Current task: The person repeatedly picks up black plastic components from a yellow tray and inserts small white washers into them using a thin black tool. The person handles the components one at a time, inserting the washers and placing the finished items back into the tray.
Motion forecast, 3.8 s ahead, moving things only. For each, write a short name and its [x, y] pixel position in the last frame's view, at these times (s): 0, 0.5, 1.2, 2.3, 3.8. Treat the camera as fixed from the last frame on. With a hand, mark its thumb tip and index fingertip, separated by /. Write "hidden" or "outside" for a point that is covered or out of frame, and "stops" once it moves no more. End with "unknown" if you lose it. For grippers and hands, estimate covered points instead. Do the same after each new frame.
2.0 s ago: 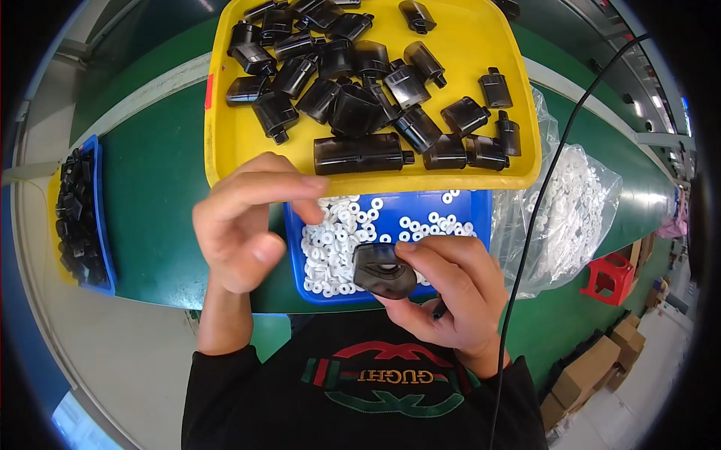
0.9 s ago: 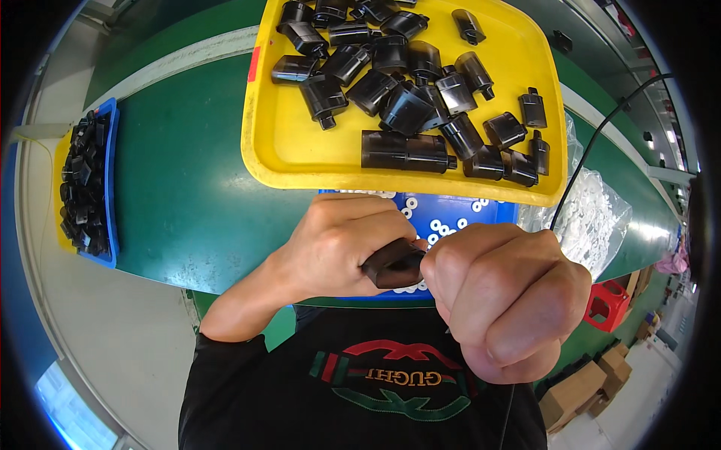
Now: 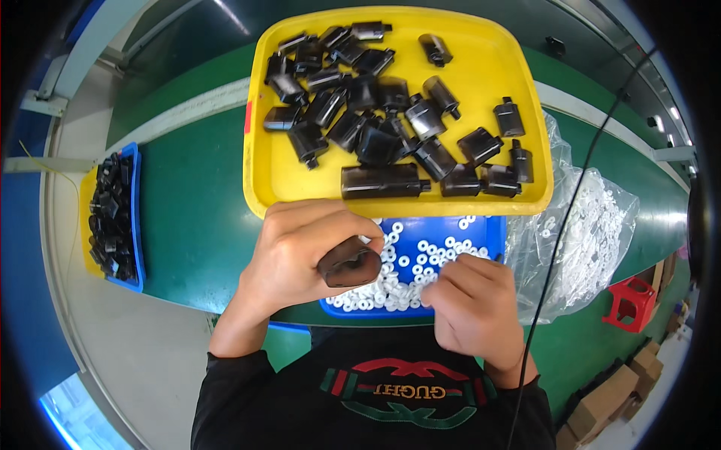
thin black rod tool: [497, 260] [487, 249] [480, 239] [500, 246] [464, 308]
black plastic shell: [349, 262] [358, 13] hidden outside hidden
black plastic shell: hidden hidden hidden [375, 106] [389, 283]
left hand: [368, 244]/[366, 241] [372, 23]/[345, 5] outside [358, 116]/[386, 87] [357, 299]/[401, 211]
right hand: [435, 306]/[438, 298] [421, 257]/[418, 235] [415, 247]/[419, 217] [424, 241]/[426, 235] [397, 308]/[404, 253]

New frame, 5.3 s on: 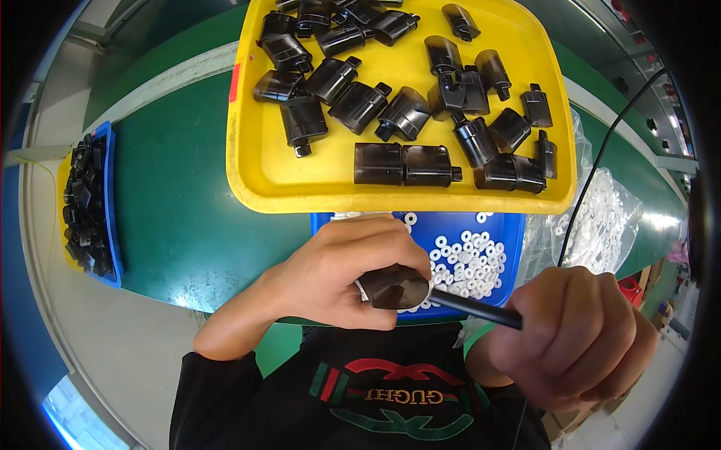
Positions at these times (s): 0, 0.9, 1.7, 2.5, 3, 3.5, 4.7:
thin black rod tool: [479, 309] [401, 288] [498, 343] [494, 302] [418, 307] hidden [521, 235]
black plastic shell: [393, 288] [397, 278] [357, 278] [377, 278] [386, 292] [373, 295] [404, 277]
left hand: [404, 313]/[419, 275] [414, 299]/[410, 266] [388, 283]/[388, 271] [397, 278]/[402, 269] [408, 314]/[407, 288] [407, 312]/[393, 285] [396, 276]/[409, 243]
right hand: [568, 398]/[575, 403] [408, 381]/[461, 379] [479, 383]/[504, 380] [606, 322]/[589, 331] [450, 357]/[482, 383] [424, 345]/[438, 368] [466, 198]/[475, 200]

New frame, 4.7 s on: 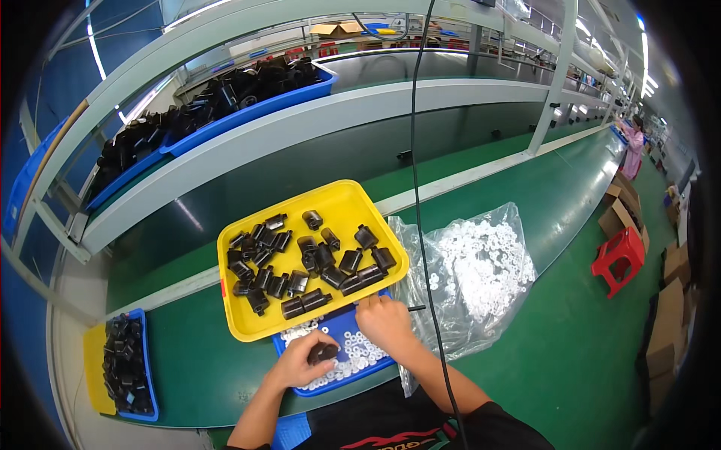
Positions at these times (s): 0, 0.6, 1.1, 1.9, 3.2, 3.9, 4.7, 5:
thin black rod tool: [416, 308] [403, 312] [393, 314] [397, 312] [390, 300] [347, 315] [343, 306] [313, 306]
black plastic shell: [323, 353] [276, 213] [283, 187] [324, 192] stops
black plastic shell: hidden hidden hidden [272, 264] [304, 328] [316, 341] [312, 349] [314, 358]
left hand: [333, 365]/[333, 345] [284, 229]/[272, 220] [285, 194]/[276, 195] [270, 278]/[271, 254] [304, 344]/[291, 320] [320, 354]/[310, 334] [324, 360]/[322, 322] [324, 364]/[321, 345]
right hand: [364, 311]/[370, 308] [352, 320]/[349, 311] [349, 328]/[349, 322] [350, 331]/[351, 324] [352, 330]/[348, 322] [327, 358]/[314, 326] [317, 362]/[307, 328] [343, 300]/[324, 305]

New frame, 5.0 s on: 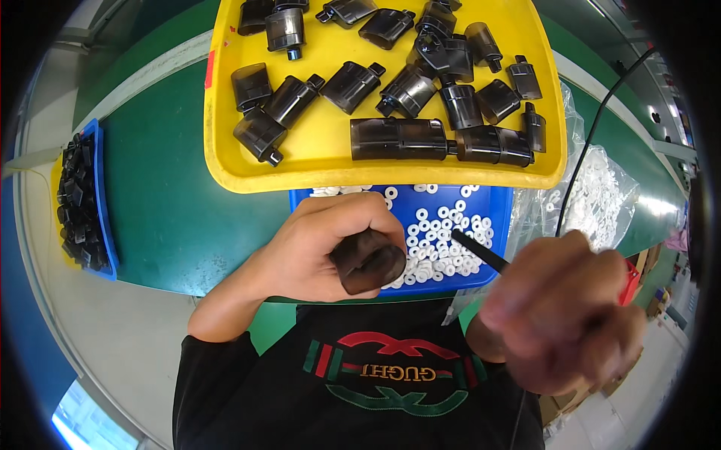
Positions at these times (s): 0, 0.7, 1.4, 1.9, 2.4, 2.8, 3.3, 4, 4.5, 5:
thin black rod tool: [482, 252] [367, 267] [445, 258] [487, 252] [510, 228] [496, 219] [490, 220] [499, 218] hidden hidden
black plastic shell: [367, 261] [382, 266] [396, 273] [340, 272] [271, 132] outside outside outside stops
black plastic shell: hidden hidden hidden hidden hidden hidden hidden [362, 47] [370, 217] [387, 247]
left hand: [379, 273]/[392, 248] [376, 296]/[397, 263] [375, 295]/[395, 268] [336, 305]/[329, 273] [334, 166]/[307, 114] outside outside [331, 84]/[348, 38] [363, 254]/[346, 186] [386, 275]/[359, 219]
right hand: [599, 383]/[567, 372] [371, 385]/[442, 377] [421, 364]/[469, 370] [509, 352]/[534, 352] [432, 214]/[439, 190] [422, 208]/[427, 189] [420, 212]/[423, 204] [418, 223]/[415, 209] [437, 246]/[439, 221] [404, 268]/[421, 218]

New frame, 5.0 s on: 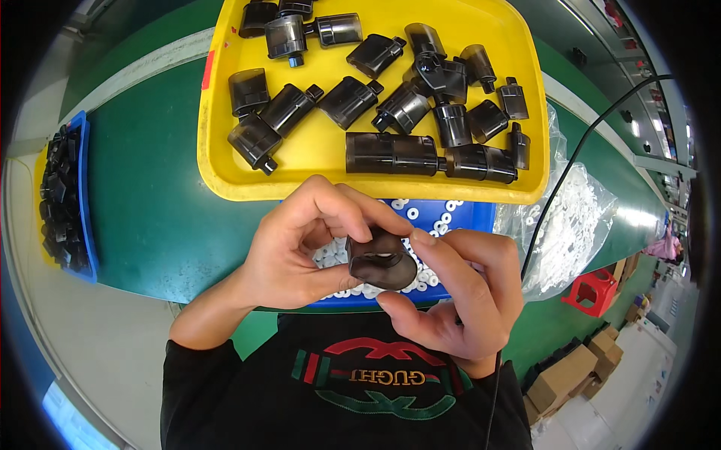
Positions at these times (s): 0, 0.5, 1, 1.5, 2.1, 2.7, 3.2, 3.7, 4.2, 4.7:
thin black rod tool: hidden hidden [418, 311] [376, 279] [467, 344] [486, 232] [471, 224] [472, 226] [485, 228] [493, 286]
black plastic shell: [381, 259] [357, 274] [364, 274] [383, 277] [348, 277] [338, 41] [457, 10] [507, 8] stops
black plastic shell: outside outside outside outside outside outside outside outside [418, 119] [411, 244]
left hand: [378, 286]/[354, 231] [381, 288]/[402, 235] [377, 278]/[376, 267] [379, 284]/[382, 262] [364, 265]/[357, 268] [417, 53]/[354, 15] outside [366, 7]/outside [359, 140]/[382, 97] [391, 276]/[387, 221]
right hand: [395, 278]/[417, 232] [369, 294]/[384, 252] [513, 422]/[528, 398] [394, 360]/[442, 360] [483, 394]/[505, 385] [394, 226]/[410, 208] [403, 223]/[408, 217] [401, 226]/[409, 226] [404, 236]/[405, 220] [428, 297]/[461, 278]

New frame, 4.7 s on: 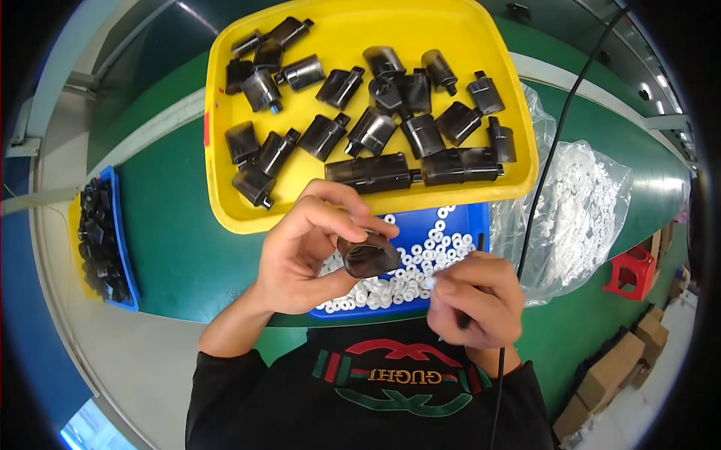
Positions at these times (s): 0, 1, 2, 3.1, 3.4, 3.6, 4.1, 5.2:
thin black rod tool: [471, 287] [430, 310] hidden [494, 234] [487, 233] [474, 227] [476, 230] [437, 317]
black plastic shell: [368, 254] [382, 277] [372, 285] [290, 221] [263, 7] outside outside hidden
black plastic shell: [290, 32] [290, 32] [290, 32] [290, 32] [290, 32] [290, 32] [299, 26] [363, 269]
left hand: [371, 285]/[354, 238] [377, 303]/[376, 254] [391, 284]/[394, 268] [322, 220]/[317, 164] [279, 13]/outside outside [305, 34]/[288, 17] [361, 289]/[336, 248]
right hand: [412, 302]/[429, 281] [400, 286]/[392, 272] [383, 326]/[408, 354] [420, 244]/[412, 230] [406, 239]/[391, 216] [394, 241]/[387, 226] [402, 235]/[403, 220] [382, 308]/[392, 285]

